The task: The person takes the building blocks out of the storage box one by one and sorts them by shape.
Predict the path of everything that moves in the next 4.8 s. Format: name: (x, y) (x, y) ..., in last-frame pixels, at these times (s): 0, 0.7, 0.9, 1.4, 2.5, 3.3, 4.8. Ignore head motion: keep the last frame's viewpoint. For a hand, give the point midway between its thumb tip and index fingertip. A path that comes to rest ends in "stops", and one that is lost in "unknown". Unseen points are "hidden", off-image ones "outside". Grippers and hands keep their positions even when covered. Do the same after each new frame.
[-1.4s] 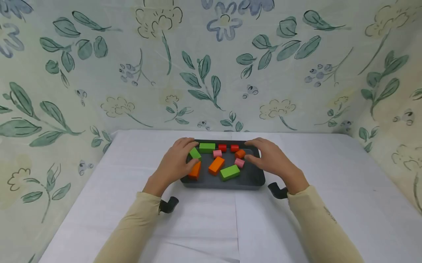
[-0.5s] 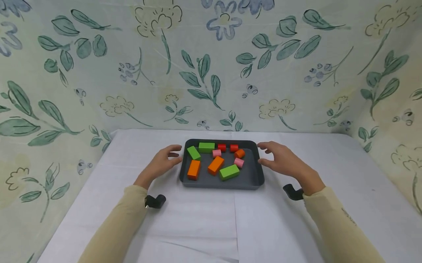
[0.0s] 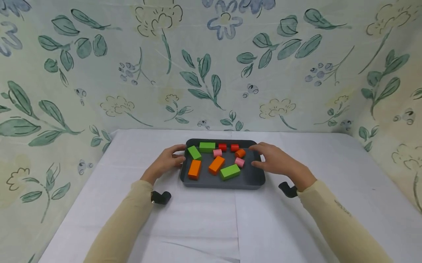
pink cylinder block: (239, 162) (239, 162) (238, 161) (238, 162) (239, 155) (263, 141) (265, 148)
right hand: (254, 157) (243, 158) (238, 159) (239, 160) (240, 157) (264, 142) (268, 148)

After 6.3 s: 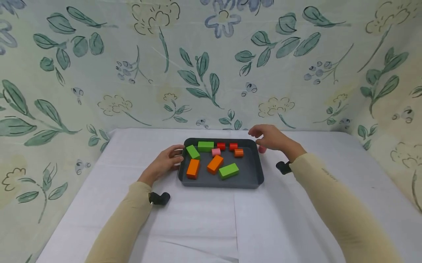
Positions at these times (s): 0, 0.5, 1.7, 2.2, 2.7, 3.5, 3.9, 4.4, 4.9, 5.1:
orange cylinder block: (239, 153) (239, 153) (239, 149) (251, 137) (271, 133) (275, 145) (274, 146) stops
right hand: (256, 138) (242, 147) (241, 151) (254, 139) (274, 134) (279, 145) (277, 146) stops

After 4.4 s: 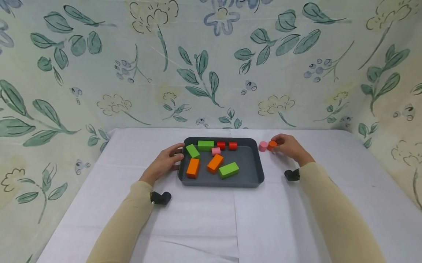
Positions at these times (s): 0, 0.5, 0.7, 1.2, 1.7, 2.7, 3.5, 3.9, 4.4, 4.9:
red cylinder block: (233, 146) (233, 146) (233, 146) (233, 146) (233, 146) (232, 145) (229, 149) (234, 143) (247, 137) (274, 132)
right hand: (276, 146) (276, 147) (276, 147) (275, 147) (276, 132) (237, 144) (231, 150) (236, 145) (250, 138) (276, 134)

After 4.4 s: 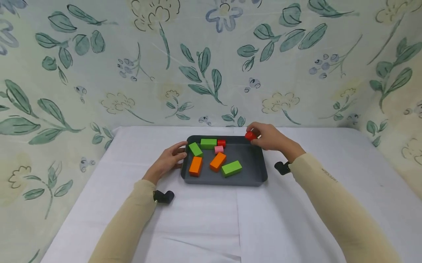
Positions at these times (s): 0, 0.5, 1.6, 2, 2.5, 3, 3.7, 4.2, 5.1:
red cylinder block: (250, 135) (277, 131) (287, 141) (288, 142) stops
right hand: (253, 136) (280, 132) (290, 140) (291, 143) (290, 144) (290, 144) (292, 139) (273, 128) (226, 146)

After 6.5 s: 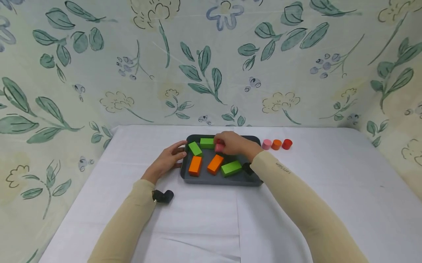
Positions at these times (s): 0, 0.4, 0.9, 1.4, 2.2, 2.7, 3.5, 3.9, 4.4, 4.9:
pink cylinder block: (219, 148) (225, 140) (256, 131) (291, 129) (297, 138) (299, 139) (297, 142) stops
right hand: (219, 148) (228, 140) (260, 132) (295, 128) (300, 138) (303, 138) (303, 143) (303, 144) (303, 144) (302, 129)

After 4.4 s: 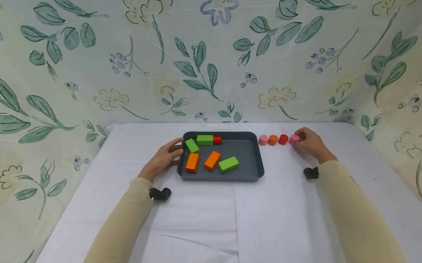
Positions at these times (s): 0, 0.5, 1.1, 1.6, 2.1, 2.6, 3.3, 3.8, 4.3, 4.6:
red cylinder block: (217, 140) (217, 140) (217, 140) (217, 140) (217, 140) (216, 142) (217, 143) (227, 136) (236, 135) (252, 136)
right hand: (299, 139) (298, 124) (258, 118) (228, 131) (224, 139) (220, 143) (221, 144) (228, 138) (239, 136) (255, 138)

